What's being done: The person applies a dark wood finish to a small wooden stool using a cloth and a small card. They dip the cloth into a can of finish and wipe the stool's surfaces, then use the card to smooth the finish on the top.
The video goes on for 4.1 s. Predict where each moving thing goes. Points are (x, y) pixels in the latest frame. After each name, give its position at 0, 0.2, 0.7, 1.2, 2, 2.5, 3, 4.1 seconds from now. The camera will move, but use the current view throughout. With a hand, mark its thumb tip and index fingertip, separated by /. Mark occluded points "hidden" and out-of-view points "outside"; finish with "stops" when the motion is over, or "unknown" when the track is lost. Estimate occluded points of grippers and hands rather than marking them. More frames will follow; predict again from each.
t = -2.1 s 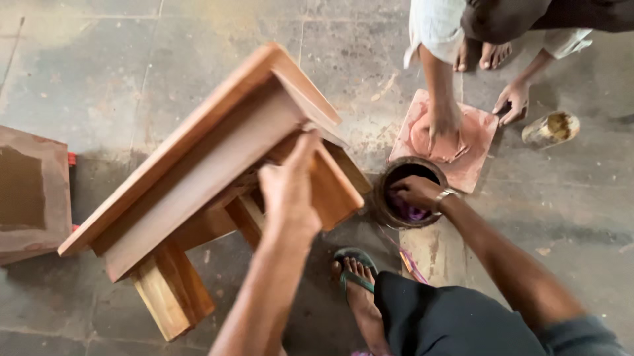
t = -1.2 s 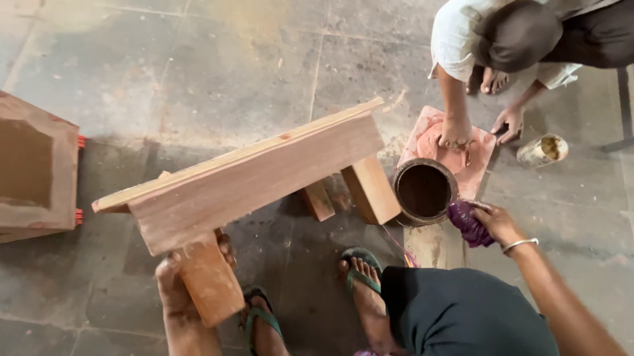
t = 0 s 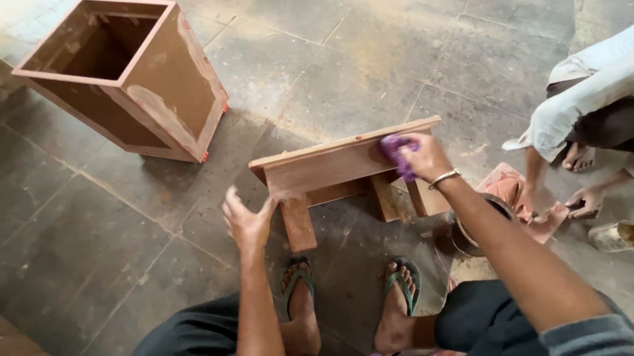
small wooden stool: (342, 180) (342, 180) (347, 175) (360, 175) (352, 174) (353, 172) (347, 176) (353, 169)
purple finishing cloth: (398, 154) (409, 141) (397, 149) (290, 183) (349, 176) (339, 174) (391, 148) (300, 155)
left hand: (275, 197)/(232, 186) (283, 161)/(259, 136) (269, 167)/(277, 160) (256, 153)/(259, 153) (265, 163)/(269, 144) (257, 162)/(268, 145) (287, 158)/(288, 146) (271, 125)/(269, 127)
right hand: (398, 146)/(397, 138) (417, 146)/(406, 137) (406, 159)/(393, 143) (302, 179)/(294, 171) (360, 194)/(356, 175) (357, 185)/(343, 171) (406, 166)/(391, 147) (314, 166)/(299, 158)

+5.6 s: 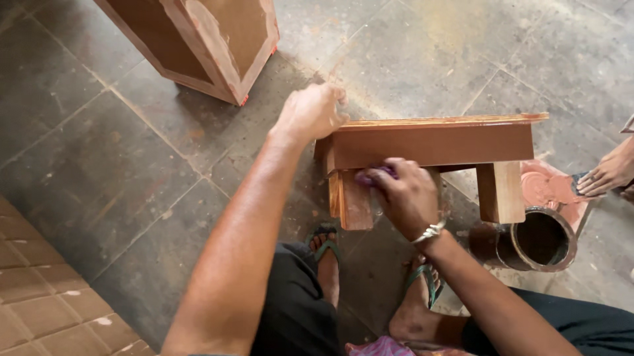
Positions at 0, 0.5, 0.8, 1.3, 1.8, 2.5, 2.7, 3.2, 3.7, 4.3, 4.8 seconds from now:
small wooden stool: (428, 156) (422, 158) (424, 152) (416, 157) (414, 153) (413, 155) (414, 156) (432, 156) (433, 152) (438, 150) (428, 126)
purple finishing cloth: (374, 177) (443, 173) (398, 174) (470, 173) (535, 170) (497, 176) (497, 228) (348, 200) (349, 229) (343, 174) (344, 147)
left hand: (342, 117)/(339, 101) (355, 116)/(351, 97) (379, 122)/(377, 104) (394, 131)/(392, 116) (398, 125)/(393, 110) (391, 122)/(393, 125) (393, 126)/(394, 129) (360, 129)/(365, 127) (358, 126)/(369, 124) (365, 118)/(372, 106) (355, 86)/(364, 74)
right hand: (365, 181)/(365, 174) (444, 182)/(444, 162) (407, 176)/(410, 167) (479, 181)/(485, 163) (529, 178)/(544, 166) (502, 199)/(498, 176) (498, 250)/(496, 221) (364, 229)/(343, 205) (368, 260)/(344, 231) (345, 163)/(339, 160) (344, 151)/(338, 148)

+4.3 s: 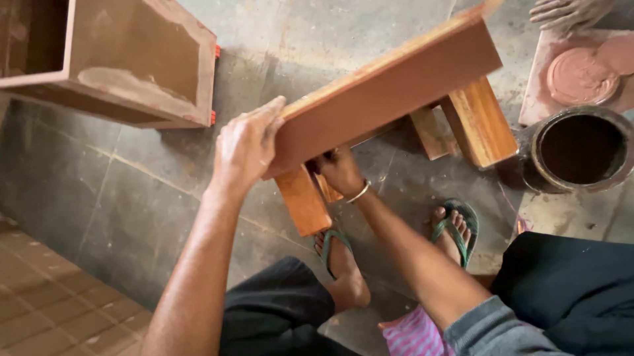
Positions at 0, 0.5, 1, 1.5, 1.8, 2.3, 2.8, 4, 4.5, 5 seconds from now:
small wooden stool: (381, 114) (370, 80) (359, 72) (348, 38) (347, 53) (345, 51) (327, 43) (342, 53) (340, 49) (343, 78)
purple finishing cloth: (315, 164) (301, 138) (338, 161) (330, 172) (323, 140) (330, 133) (316, 123) (290, 138) (309, 165) outside
left hand: (280, 119)/(284, 101) (262, 83)/(266, 63) (259, 54)/(260, 37) (250, 23)/(254, 5) (247, 24)/(248, 19) (250, 26)/(249, 31) (245, 19)/(249, 10) (245, 28)/(249, 15) (247, 29)/(250, 17) (268, 56)/(268, 50)
right hand: (311, 152)/(306, 150) (302, 143)/(297, 140) (338, 159)/(338, 147) (332, 174)/(328, 165) (323, 141)/(319, 129) (337, 142)/(326, 131) (321, 134)/(315, 128) (286, 146)/(284, 131) (306, 163)/(298, 148) (463, 2)/outside

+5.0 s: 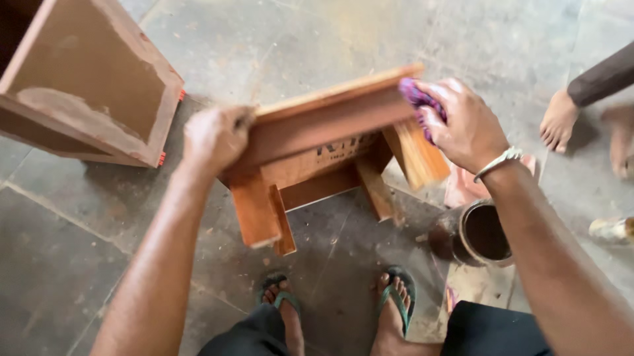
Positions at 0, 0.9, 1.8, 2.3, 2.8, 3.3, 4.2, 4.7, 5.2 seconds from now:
small wooden stool: (322, 148) (337, 199) (337, 199) (337, 199) (337, 199) (337, 199) (324, 182) (369, 127) (361, 159)
purple finishing cloth: (421, 102) (438, 152) (495, 130) (222, 200) (517, 156) (475, 238) (488, 237) (496, 237) (515, 250)
left hand: (253, 116)/(253, 111) (236, 161)/(239, 145) (260, 158)/(253, 149) (189, 133)/(192, 123) (325, 197)/(320, 169) (433, 247)/(388, 210) (433, 182)/(418, 184) (348, 144)/(335, 136) (279, 202)/(295, 183)
right hand: (423, 113)/(414, 88) (439, 178)/(433, 155) (488, 144)/(490, 115) (216, 225)/(211, 216) (533, 157)/(519, 136) (467, 230)/(467, 223) (464, 233)/(464, 233) (501, 219)/(495, 226) (515, 236)/(502, 230)

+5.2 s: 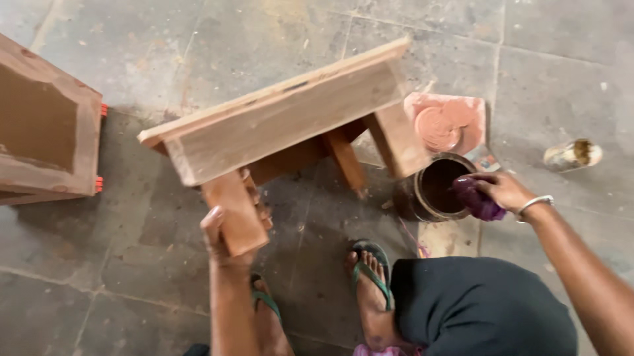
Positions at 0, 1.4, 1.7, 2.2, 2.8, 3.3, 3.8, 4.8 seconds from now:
small wooden stool: (292, 143) (297, 164) (301, 164) (294, 169) (296, 172) (296, 172) (293, 172) (303, 160)
purple finishing cloth: (477, 197) (328, 208) (238, 214) (248, 225) (241, 214) (337, 170) (337, 160) (394, 136)
left hand: (214, 208)/(233, 182) (85, 102)/(123, 142) (186, 166)/(188, 155) (189, 164)/(183, 170) (189, 163)/(178, 173) (185, 160)/(172, 170) (177, 162)/(158, 176) (229, 173)/(217, 154)
right hand: (475, 184)/(463, 180) (326, 206)/(306, 185) (264, 227)/(231, 217) (276, 234)/(245, 231) (250, 222)/(228, 212) (338, 175)/(339, 158) (337, 163)/(342, 155) (400, 150)/(397, 126)

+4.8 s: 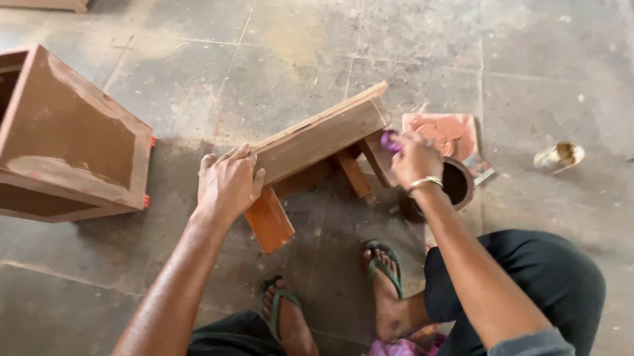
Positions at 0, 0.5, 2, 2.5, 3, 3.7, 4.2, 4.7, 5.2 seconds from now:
small wooden stool: (317, 158) (316, 158) (323, 156) (323, 158) (306, 165) (309, 166) (319, 159) (319, 161) (309, 163)
purple finishing cloth: (391, 142) (395, 159) (286, 257) (271, 267) (348, 133) (365, 120) (232, 188) (238, 184) (399, 99)
left hand: (260, 172)/(251, 158) (270, 166)/(253, 168) (260, 161)/(267, 149) (257, 147)/(275, 136) (230, 167)/(234, 154) (234, 165)/(238, 156) (219, 163)/(236, 159) (214, 168)/(230, 162) (221, 168)/(224, 162)
right hand: (397, 153)/(393, 135) (413, 170)/(392, 161) (313, 261)/(277, 261) (279, 261)/(276, 265) (367, 149)/(348, 132) (377, 130)/(361, 110) (254, 187)/(252, 182) (246, 184)/(244, 183) (409, 101)/(393, 90)

